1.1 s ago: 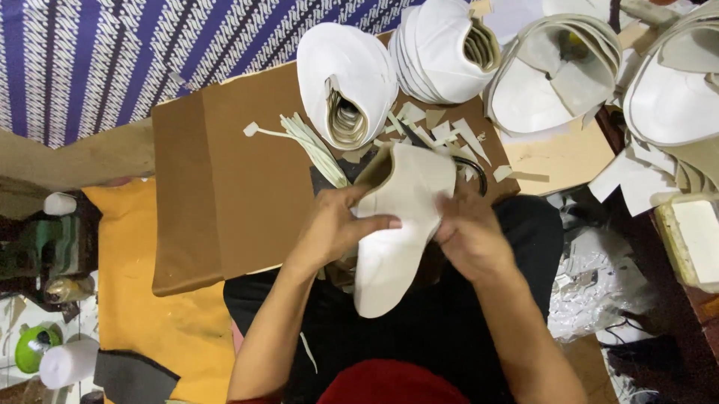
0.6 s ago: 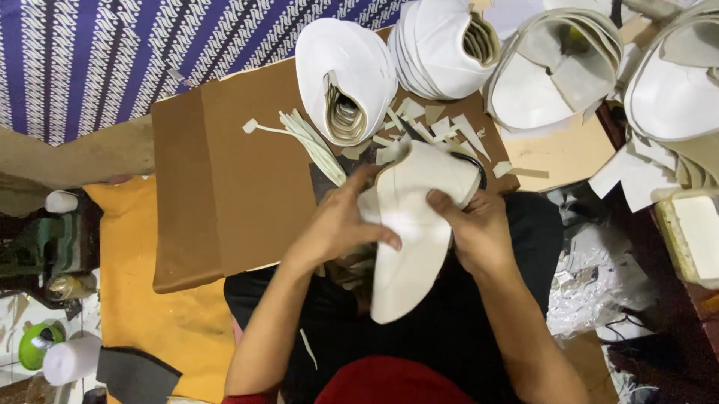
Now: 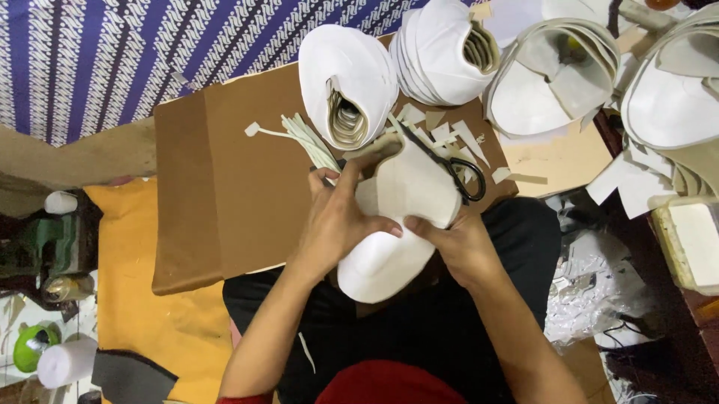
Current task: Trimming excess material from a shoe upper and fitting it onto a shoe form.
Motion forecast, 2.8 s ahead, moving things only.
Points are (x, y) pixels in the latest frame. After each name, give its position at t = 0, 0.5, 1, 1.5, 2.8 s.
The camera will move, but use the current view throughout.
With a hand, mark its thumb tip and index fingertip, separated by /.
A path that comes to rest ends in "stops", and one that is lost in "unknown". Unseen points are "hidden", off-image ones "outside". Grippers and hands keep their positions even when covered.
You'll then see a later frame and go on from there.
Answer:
white shoe upper: (399, 219) (393, 225) (384, 224) (375, 223) (388, 225)
left hand: (406, 234)/(376, 160) (349, 199)/(381, 193) (359, 200)/(374, 192) (332, 208)/(351, 201) (374, 235)/(366, 223)
right hand: (405, 210)/(409, 197) (423, 202)/(412, 192) (407, 222)/(398, 198) (405, 232)/(396, 229) (403, 229)/(406, 223)

